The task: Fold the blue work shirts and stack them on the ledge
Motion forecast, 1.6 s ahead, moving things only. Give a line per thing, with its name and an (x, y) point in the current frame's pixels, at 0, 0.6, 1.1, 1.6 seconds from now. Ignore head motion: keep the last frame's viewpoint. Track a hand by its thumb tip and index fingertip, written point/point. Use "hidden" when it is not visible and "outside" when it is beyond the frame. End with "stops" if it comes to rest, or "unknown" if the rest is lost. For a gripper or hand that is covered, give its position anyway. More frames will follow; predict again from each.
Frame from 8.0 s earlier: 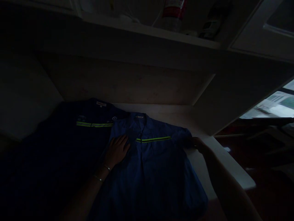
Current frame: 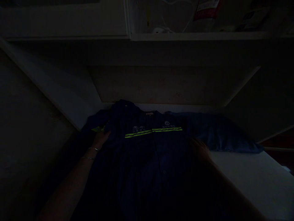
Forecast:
navy work shirt with thin stripe: (152, 166) (152, 163) (162, 162) (161, 162)
left hand: (111, 131)/(108, 131) (120, 126)/(119, 127) (136, 140)/(135, 134) (136, 139)/(135, 133)

